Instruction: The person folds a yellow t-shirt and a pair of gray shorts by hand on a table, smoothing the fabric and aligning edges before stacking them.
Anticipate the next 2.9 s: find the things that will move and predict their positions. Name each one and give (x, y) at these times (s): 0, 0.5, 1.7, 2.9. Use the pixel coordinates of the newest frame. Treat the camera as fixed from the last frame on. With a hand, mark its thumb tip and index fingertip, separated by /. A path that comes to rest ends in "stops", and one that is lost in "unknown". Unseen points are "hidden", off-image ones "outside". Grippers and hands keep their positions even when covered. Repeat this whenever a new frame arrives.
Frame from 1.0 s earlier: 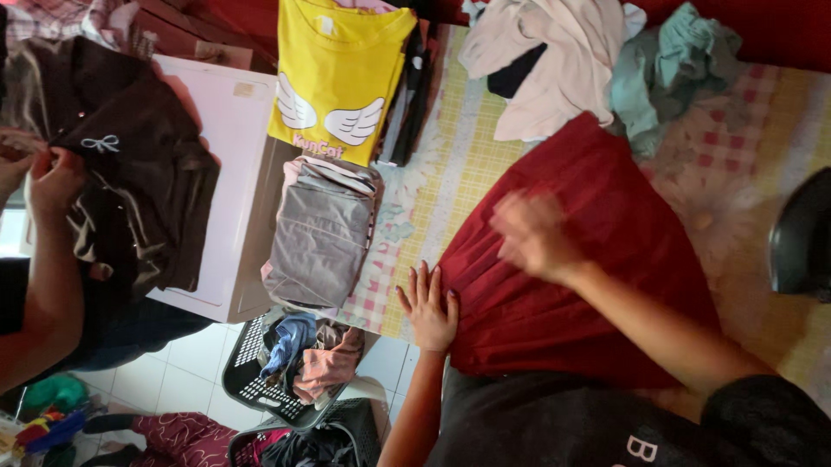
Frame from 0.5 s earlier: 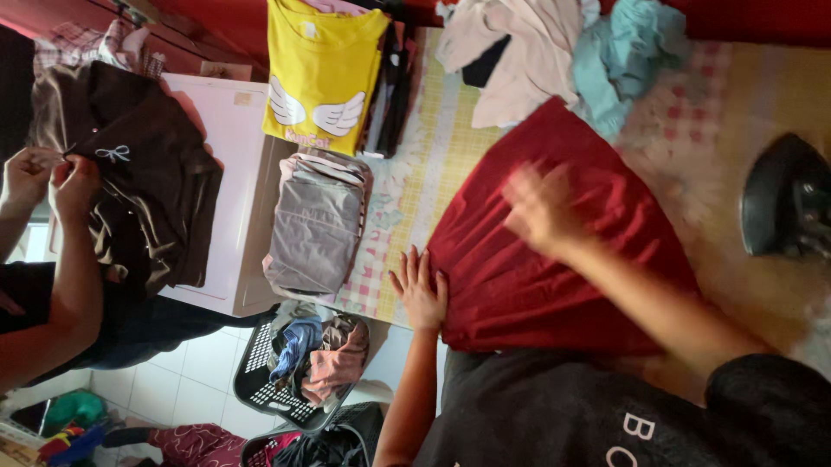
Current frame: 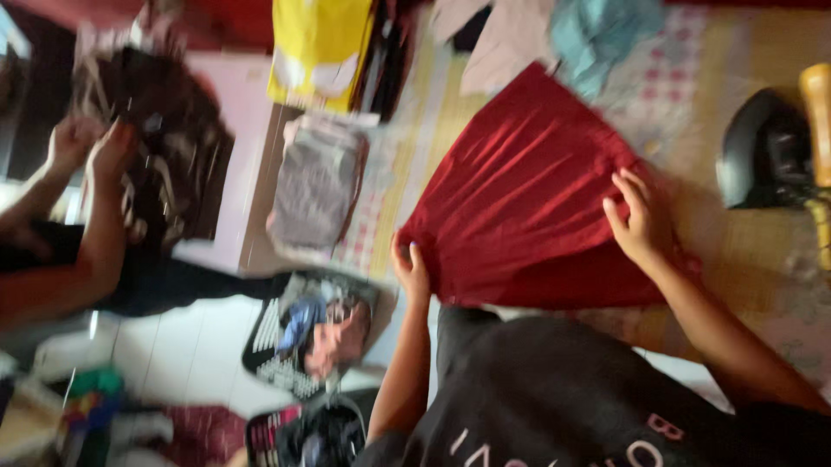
red pleated skirt: (535, 205) (551, 210) (552, 216) (519, 261)
left hand: (414, 249)/(400, 237) (432, 291)/(433, 283) (464, 297)/(468, 282) (498, 270)/(498, 226)
right hand: (610, 201)/(621, 179) (509, 297)/(503, 266) (464, 312)/(460, 274) (584, 253)/(600, 217)

